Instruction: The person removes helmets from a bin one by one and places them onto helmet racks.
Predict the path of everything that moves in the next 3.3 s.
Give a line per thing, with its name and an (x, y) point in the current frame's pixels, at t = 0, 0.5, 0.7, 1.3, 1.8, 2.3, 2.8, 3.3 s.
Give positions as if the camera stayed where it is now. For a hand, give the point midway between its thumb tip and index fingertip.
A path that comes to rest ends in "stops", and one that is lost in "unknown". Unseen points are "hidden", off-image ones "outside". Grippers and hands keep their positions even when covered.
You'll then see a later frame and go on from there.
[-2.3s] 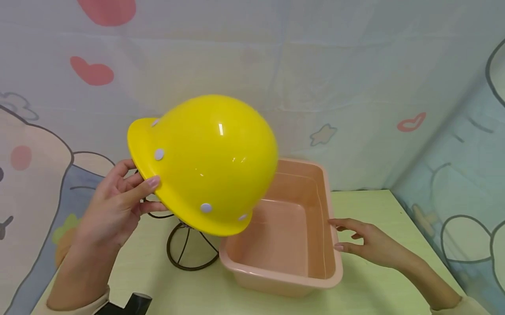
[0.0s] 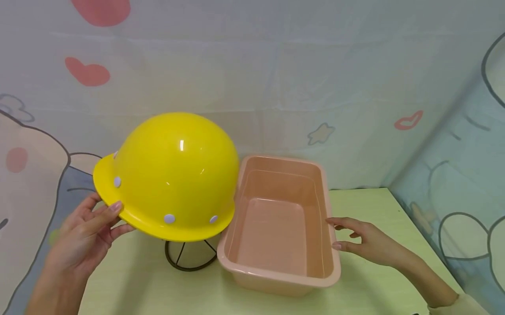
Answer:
left hand: (126, 194) (131, 198) (131, 200) (134, 204) (135, 207) (137, 210) stops

